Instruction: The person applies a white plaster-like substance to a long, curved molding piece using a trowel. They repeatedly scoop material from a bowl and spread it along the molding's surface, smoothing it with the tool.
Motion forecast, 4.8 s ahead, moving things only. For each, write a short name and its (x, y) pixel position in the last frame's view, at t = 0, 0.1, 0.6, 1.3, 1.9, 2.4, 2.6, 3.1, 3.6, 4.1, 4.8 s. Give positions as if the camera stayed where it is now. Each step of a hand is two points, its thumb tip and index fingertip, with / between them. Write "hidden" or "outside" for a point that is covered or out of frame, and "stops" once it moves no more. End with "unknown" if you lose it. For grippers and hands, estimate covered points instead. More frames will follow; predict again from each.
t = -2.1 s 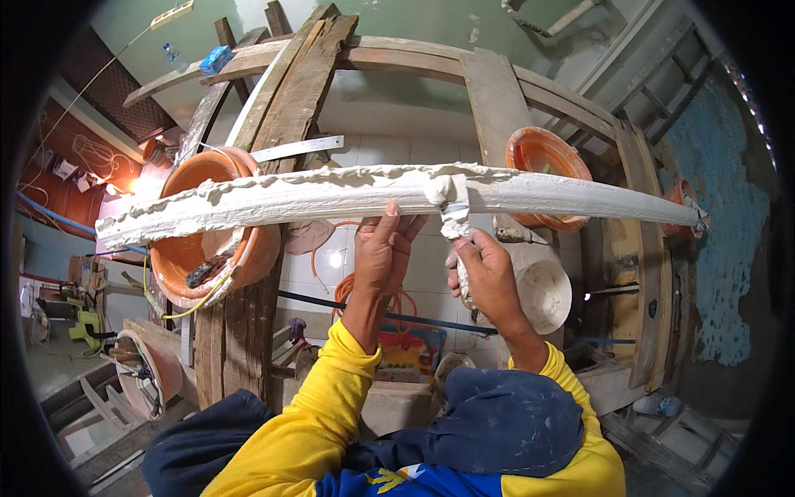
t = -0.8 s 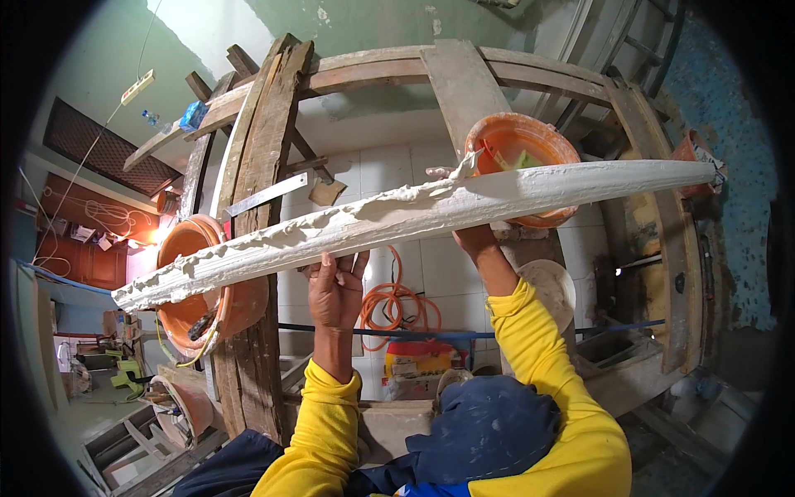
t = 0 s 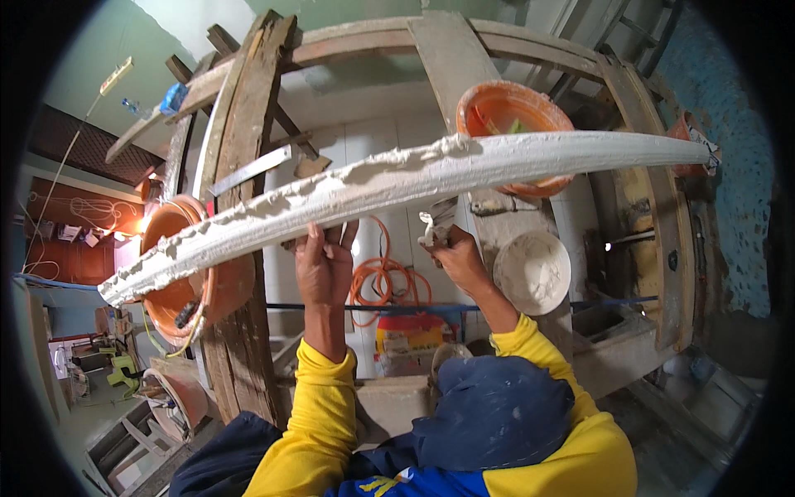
plaster-covered putty knife: (434, 224) (450, 248) (586, 253) (576, 274) (532, 242) (531, 239) (529, 236) (525, 237) (522, 238) (524, 237) (531, 244)
left hand: (310, 228)/(313, 204) (309, 229)/(312, 206) (306, 225)/(315, 207) (542, 316)/(538, 298) (514, 288)/(512, 273) (516, 283)/(513, 268) (515, 281)/(511, 267) (513, 280)/(510, 267) (513, 281)/(509, 269) (515, 279)/(511, 267) (511, 287)/(509, 273)
right hand: (430, 242)/(431, 238) (440, 264)/(442, 258) (555, 271)/(563, 249) (542, 299)/(566, 260) (551, 294)/(578, 280) (558, 290)/(560, 292) (575, 297)/(586, 295) (559, 297)/(580, 291) (555, 308)/(559, 312) (547, 328)/(557, 329) (594, 284)/(596, 275)

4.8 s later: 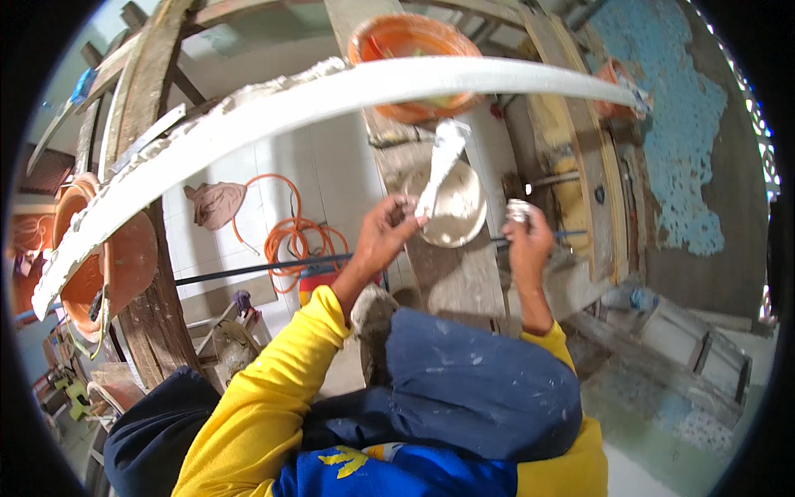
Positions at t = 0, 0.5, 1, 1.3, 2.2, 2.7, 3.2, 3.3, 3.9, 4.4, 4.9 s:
plaster-covered putty knife: (439, 170) (383, 199) (346, 197) (332, 197) (335, 195) (343, 193) (347, 191) (351, 190) (347, 190) (379, 165) (491, 232)
left hand: (420, 218)/(417, 204) (359, 256)/(355, 236) (336, 261)/(330, 240) (326, 258)/(320, 238) (326, 257)/(321, 238) (329, 255)/(324, 236) (333, 254)/(327, 233) (335, 254)/(329, 232) (334, 251)/(328, 232) (351, 228)/(348, 208) (467, 274)/(465, 260)
right hand: (515, 209)/(516, 200) (413, 57)/(409, 54) (411, 62)/(412, 62) (411, 61)/(414, 63) (415, 55)/(415, 58) (416, 61)/(411, 59) (412, 40)/(414, 47) (413, 48)/(416, 56) (402, 40)/(415, 40) (458, 0)/outside (480, 250)/(468, 250)

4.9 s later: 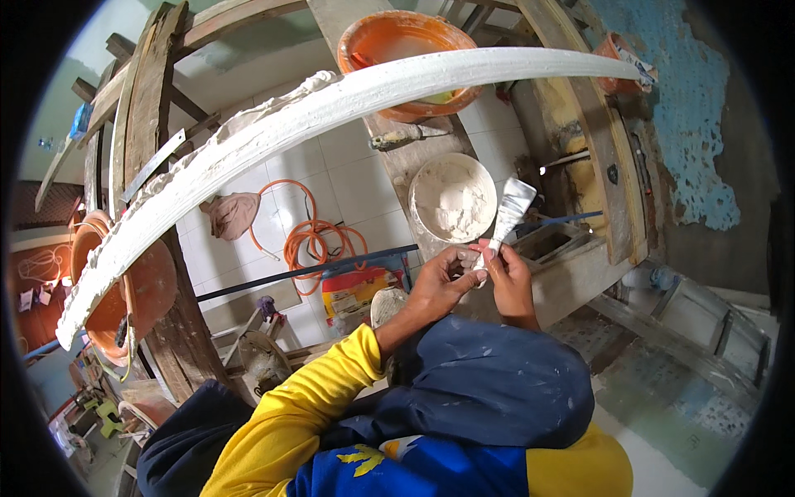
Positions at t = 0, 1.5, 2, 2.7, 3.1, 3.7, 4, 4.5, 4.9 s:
long white plaster molding: (283, 124) (283, 124) (283, 124) (295, 130) (297, 132) (303, 132) (298, 134) (297, 133) (304, 131)
plaster-covered putty knife: (502, 226) (473, 180) (428, 151) (351, 163) (362, 133) (348, 151) (314, 172) (266, 199) (246, 213)
left hand: (480, 270)/(478, 255) (306, 314)/(308, 299) (164, 261)/(177, 240) (145, 256)/(159, 239) (145, 257)/(161, 239) stops
right hand: (492, 246)/(480, 246) (477, 196)/(468, 191) (417, 163)/(414, 157) (344, 184)/(354, 178) (345, 146)/(360, 146) (323, 178)/(335, 168) (298, 188)/(314, 181) (269, 203)/(283, 196) (264, 214)/(267, 214)

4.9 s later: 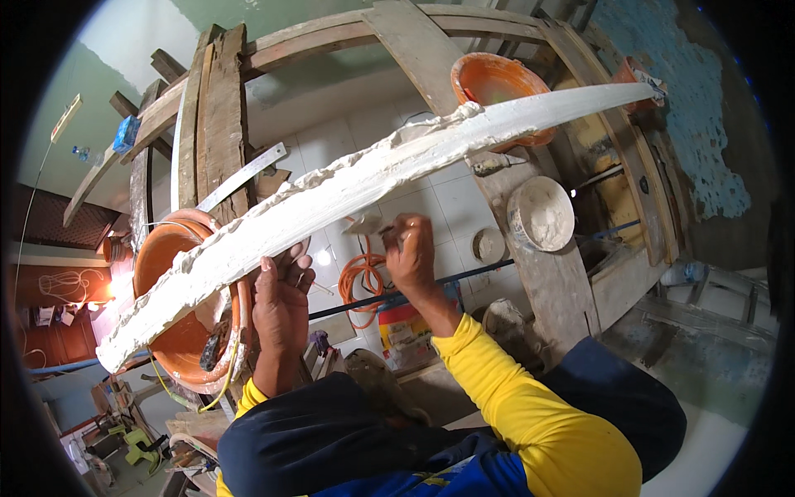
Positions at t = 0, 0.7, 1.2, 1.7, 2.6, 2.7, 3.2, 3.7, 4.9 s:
plaster-covered putty knife: (373, 227) (467, 185) (561, 206) (526, 203) (424, 217) (427, 208) (358, 255) (337, 247) (533, 207)
left hand: (260, 264)/(282, 244) (256, 263)/(276, 246) (426, 255)/(440, 252) (509, 259)/(517, 247) (352, 280)/(354, 259) (317, 286)/(314, 258) (288, 290)/(275, 249) (286, 303)/(273, 267) (324, 296)/(328, 272)
right hand: (390, 229)/(399, 227) (462, 198)/(474, 199) (572, 206)/(572, 208) (544, 198)/(541, 197) (424, 237)/(412, 225) (416, 231)/(408, 216) (370, 264)/(370, 245) (340, 265)/(343, 247) (533, 207)/(532, 193)

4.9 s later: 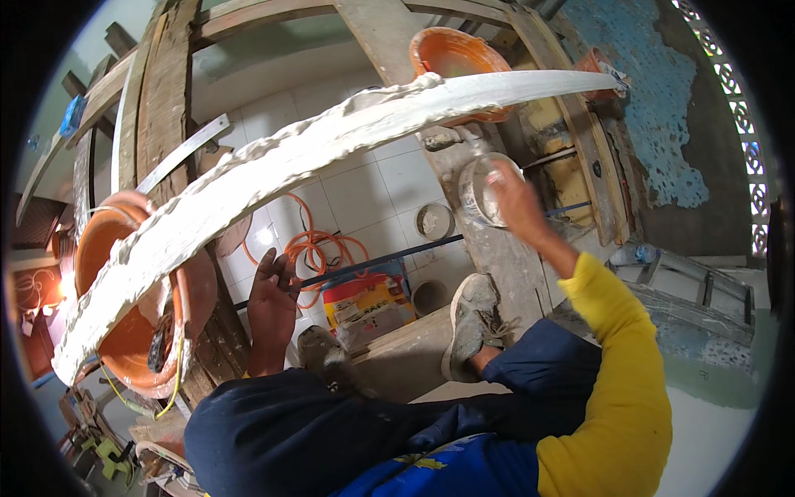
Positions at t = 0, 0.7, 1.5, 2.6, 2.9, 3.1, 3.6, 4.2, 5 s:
plaster-covered putty knife: (488, 186) (493, 186) (249, 239) (224, 244) (246, 240) (259, 243) (278, 220) (308, 199) (560, 186)
left hand: (269, 278)/(271, 252) (299, 270)/(299, 243) (263, 336)/(275, 325) (93, 374)/(120, 275) (93, 375)/(113, 278) (94, 373)/(114, 277) (93, 370)/(113, 285) (91, 368)/(119, 282) (94, 357)/(144, 286)
right hand: (488, 186)/(487, 172) (509, 185)/(513, 186) (264, 253)/(252, 242) (240, 261)/(234, 254) (260, 256)/(257, 252) (266, 265)/(261, 257) (285, 235)/(276, 238) (314, 213)/(308, 219) (573, 194)/(575, 186)

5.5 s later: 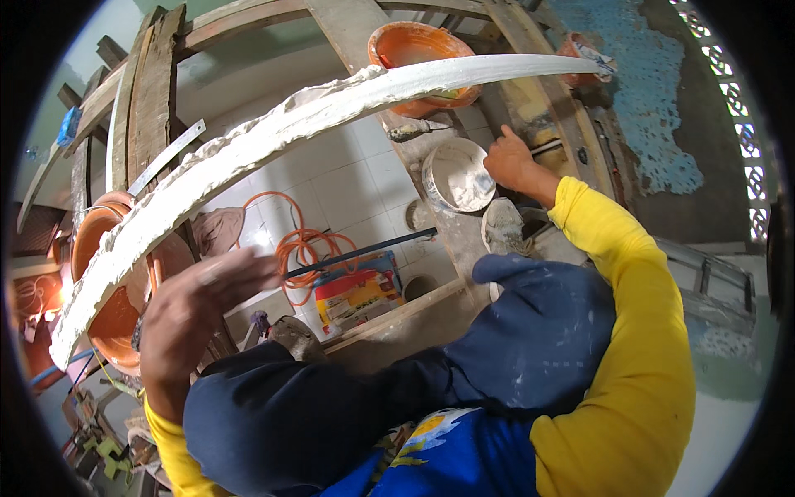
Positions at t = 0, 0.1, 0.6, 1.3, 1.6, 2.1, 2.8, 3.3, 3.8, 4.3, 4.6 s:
long white plaster molding: (304, 119) (304, 119) (304, 119) (304, 119) (351, 117) (347, 108) (351, 113) (368, 102) (354, 114) stops
plaster-covered putty knife: (483, 181) (469, 189) (451, 182) (481, 143) (493, 126) (512, 34) (390, 38) (467, 40) (402, 52) (319, 68) (420, 46)
left hand: (186, 299)/(253, 253) (326, 240)/(344, 229) (431, 236)/(429, 209) (449, 121)/(427, 113) (449, 79)/(433, 78) (466, 64)/(448, 57) (499, 67)/(483, 57) (500, 63)/(480, 51) (486, 72)/(463, 59) (490, 69)/(469, 58) (488, 70)/(470, 57)
right hand: (496, 167)/(499, 168) (491, 176)/(493, 177) (463, 174)/(468, 177) (488, 144)/(482, 146) (497, 130)/(494, 131) (513, 59)/(504, 56) (421, 57)/(394, 41) (463, 55)/(447, 43) (428, 50)/(412, 45) (350, 69)/(326, 62) (438, 51)/(420, 32)

